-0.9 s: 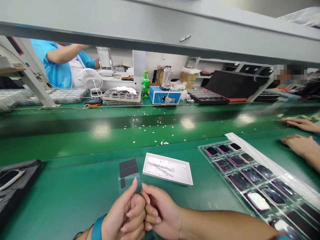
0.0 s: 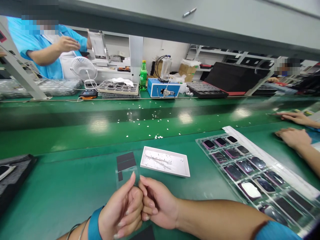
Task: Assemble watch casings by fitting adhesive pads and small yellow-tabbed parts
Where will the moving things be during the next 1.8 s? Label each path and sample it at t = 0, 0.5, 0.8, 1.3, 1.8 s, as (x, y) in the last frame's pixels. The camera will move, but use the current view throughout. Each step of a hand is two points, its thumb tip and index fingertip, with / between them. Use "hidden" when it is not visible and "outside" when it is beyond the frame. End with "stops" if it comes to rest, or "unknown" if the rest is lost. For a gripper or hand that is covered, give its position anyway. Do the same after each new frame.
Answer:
left hand: (135, 177)/(129, 213) (135, 179)/(135, 214) (131, 170)/(134, 197) (109, 214)/(130, 202) outside
right hand: (142, 176)/(144, 193) (142, 175)/(144, 192) (147, 173)/(145, 186) outside outside

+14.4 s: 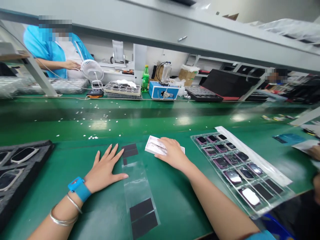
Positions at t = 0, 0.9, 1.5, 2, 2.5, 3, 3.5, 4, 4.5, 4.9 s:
metal tweezers: (159, 146) (163, 138) (165, 135) (167, 137) (166, 137) (168, 136) (171, 135) (166, 136) stops
right hand: (157, 153)/(157, 139) (165, 140)/(164, 141) (165, 139)/(163, 134) (165, 140)/(163, 138) (164, 140)/(162, 139) (166, 139)/(163, 137) (167, 138)/(165, 137) (164, 139)/(162, 138) stops

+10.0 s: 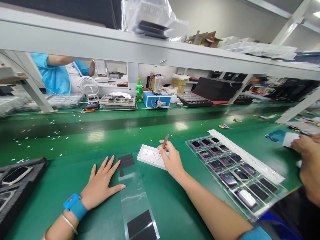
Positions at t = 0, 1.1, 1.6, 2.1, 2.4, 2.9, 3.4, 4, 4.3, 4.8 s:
metal tweezers: (165, 143) (164, 143) (160, 145) (160, 145) (161, 145) (159, 147) (161, 147) (161, 146) (164, 143) (160, 145)

